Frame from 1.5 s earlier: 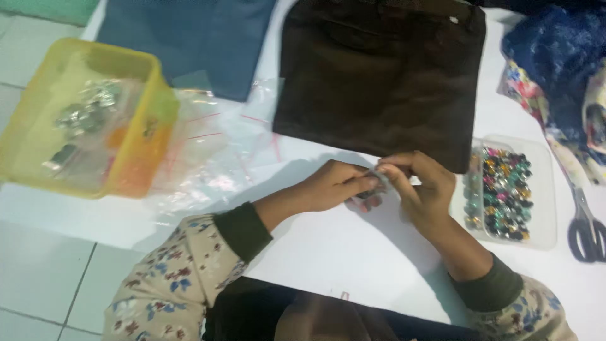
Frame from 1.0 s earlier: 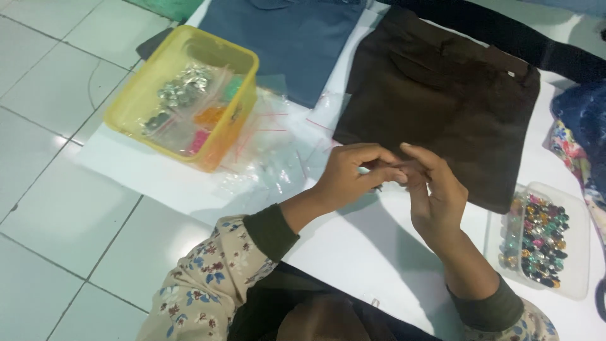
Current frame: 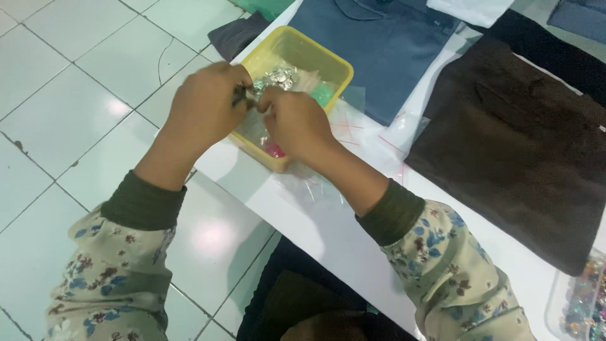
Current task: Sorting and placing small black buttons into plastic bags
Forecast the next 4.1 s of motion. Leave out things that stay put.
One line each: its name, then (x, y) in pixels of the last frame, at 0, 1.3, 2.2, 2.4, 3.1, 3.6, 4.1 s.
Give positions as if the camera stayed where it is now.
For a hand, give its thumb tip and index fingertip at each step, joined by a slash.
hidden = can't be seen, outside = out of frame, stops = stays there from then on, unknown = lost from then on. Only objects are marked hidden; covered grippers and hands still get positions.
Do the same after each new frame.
small zip bag filled with dark buttons: (247, 97) (320, 138) hidden hidden hidden hidden hidden
left hand: (236, 101)/(247, 90) (523, 229)/(528, 239) (594, 278)/(595, 277) (597, 284)/(598, 282) outside (601, 293)/(600, 292) (591, 292)/(590, 290)
right hand: (280, 120)/(265, 114) (573, 252)/(579, 233) outside outside outside outside outside

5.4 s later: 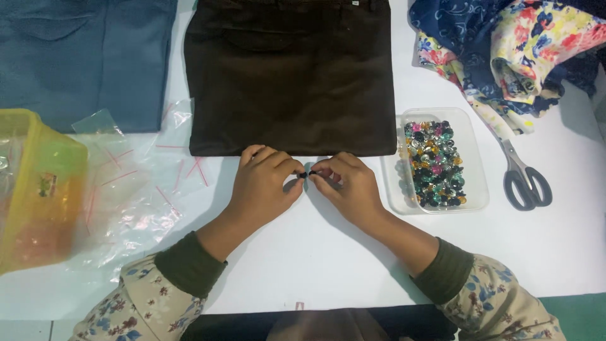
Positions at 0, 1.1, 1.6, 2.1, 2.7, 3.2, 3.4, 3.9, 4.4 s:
small black button: hidden hidden hidden hidden (328, 171) (306, 186) stops
small black button: hidden hidden hidden hidden (366, 185) (312, 185) (311, 183) (312, 183) hidden
left hand: (300, 179)/(299, 172) (423, 180)/(421, 175) (418, 174)/(417, 174) (431, 162)/(427, 163) (331, 175)/(333, 169) (306, 194)/(304, 190) (303, 189)/(301, 188) (302, 195)/(295, 188) (330, 198)/(332, 195)
right hand: (315, 175)/(315, 169) (437, 163)/(436, 151) (436, 178)/(441, 173) (440, 170)/(447, 165) (368, 189)/(365, 185) (315, 190)/(315, 183) (316, 188)/(314, 181) (318, 188)/(314, 179) (346, 174)/(344, 165)

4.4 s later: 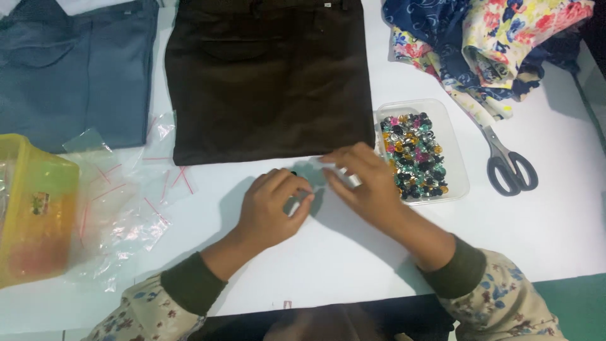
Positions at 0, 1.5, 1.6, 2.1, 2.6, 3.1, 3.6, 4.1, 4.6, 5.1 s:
small black button: hidden hidden (411, 145) (312, 166) (333, 200) (318, 195) (285, 197) (288, 192) stops
small black button: hidden hidden hidden hidden hidden (404, 136) (300, 192) stops
left hand: (310, 194)/(311, 191) (412, 153)/(412, 148) (408, 153)/(409, 146) (311, 173)/(311, 166) (331, 203)/(331, 200) (315, 203)/(317, 193) (282, 203)/(280, 197) (283, 199)/(277, 191) (287, 198)/(284, 194) (370, 190)/(375, 194)
right hand: (322, 170)/(319, 161) (427, 142)/(425, 132) (426, 140)/(424, 131) (416, 134)/(419, 125) (417, 143)/(411, 140) (402, 140)/(404, 127) (302, 194)/(300, 185) (305, 193)/(304, 183) (308, 188)/(308, 183) (429, 115)/(429, 116)

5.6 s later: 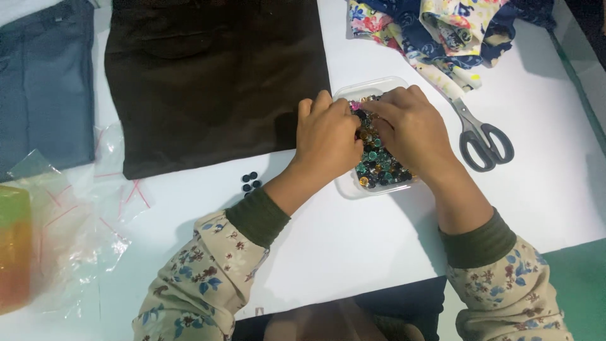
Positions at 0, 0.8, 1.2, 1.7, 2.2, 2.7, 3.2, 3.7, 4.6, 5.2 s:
small clear zip bag with red seal: hidden hidden hidden hidden hidden hidden hidden (90, 272) (64, 274) (86, 281)
small black button: hidden hidden hidden hidden (262, 184) (255, 207) (251, 207) stops
small black button: hidden hidden hidden (378, 105) (296, 190) (266, 202) (260, 207) stops
left hand: (355, 141)/(353, 132) (356, 141)/(355, 136) (356, 143)/(355, 141) (357, 138)/(357, 132) (261, 188)/(257, 182) (246, 213)/(242, 209) (228, 217)/(220, 211) (85, 286)/(58, 269) (46, 285)/(50, 286) (45, 258)/(60, 257)
right hand: (380, 119)/(368, 106) (373, 129)/(367, 119) (370, 130)/(370, 118) (377, 111)/(383, 100) (290, 195)/(287, 188) (262, 207)/(261, 201) (239, 219)/(242, 215) (128, 264)/(104, 256) (95, 260)/(92, 257) (119, 270)/(112, 256)

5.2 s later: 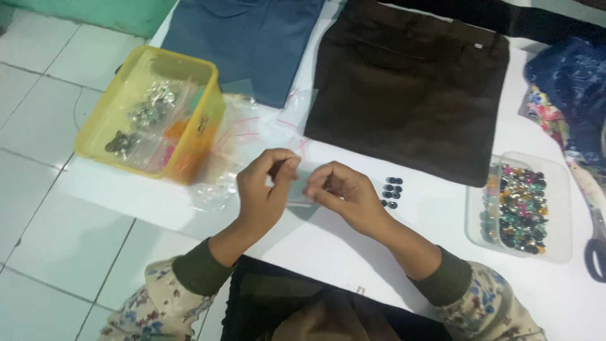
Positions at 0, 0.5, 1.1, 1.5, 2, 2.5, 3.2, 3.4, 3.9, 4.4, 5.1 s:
small clear zip bag with red seal: (299, 189) (403, 137) (385, 146) (383, 159) (370, 147) (379, 149) (377, 171) (377, 172) (380, 163) (385, 170) (385, 171)
small black button: (383, 203) (383, 203) (383, 203) (383, 203) (380, 198) hidden hidden hidden hidden hidden (365, 180)
left hand: (296, 159)/(297, 163) (379, 138)/(378, 143) (386, 151)/(387, 139) (386, 160)/(389, 158) (377, 152)/(362, 149) (381, 149)/(380, 148) (382, 172)/(376, 170) (382, 171)/(374, 169) (390, 185)/(391, 158) (386, 195)/(404, 162) (386, 199)/(397, 164)
right hand: (307, 194)/(306, 181) (428, 146)/(429, 143) (404, 159)/(423, 126) (393, 164)/(400, 136) (385, 198)/(382, 192) (380, 192)/(376, 192) (396, 170)/(394, 165) (393, 172)/(390, 168) (393, 170)/(395, 170) (398, 180)/(395, 182) (393, 179)/(393, 183)

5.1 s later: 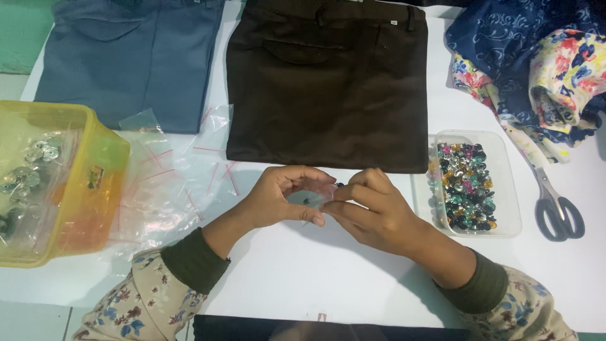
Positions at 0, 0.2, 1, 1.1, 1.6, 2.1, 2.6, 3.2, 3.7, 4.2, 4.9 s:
small clear zip bag with red seal: (315, 195) (315, 195) (312, 194) (312, 195) (311, 198) (309, 197) (299, 183) (310, 195) (312, 195) (301, 180) (307, 185)
small black button: hidden hidden hidden hidden hidden hidden hidden hidden hidden (339, 206) (325, 192)
small black button: (338, 215) (338, 215) (338, 215) (338, 215) (338, 216) (338, 216) (339, 216) (329, 194) hidden hidden hidden
left hand: (324, 225)/(330, 180) (325, 226)/(331, 181) (324, 219)/(328, 175) (323, 216)/(326, 173) (322, 227)/(330, 178) (324, 224)/(329, 178) (314, 206)/(316, 164) (323, 219)/(326, 176) (325, 217)/(326, 176) (317, 195)/(312, 157) (323, 204)/(319, 163)
right hand: (325, 204)/(325, 208) (327, 206)/(328, 214) (328, 199)/(326, 201) (329, 196)/(327, 200) (325, 203)/(332, 207) (325, 203)/(327, 204) (344, 219)/(339, 214) (333, 203)/(329, 196) (335, 196)/(333, 183) (340, 210)/(337, 203) (333, 189)/(335, 182)

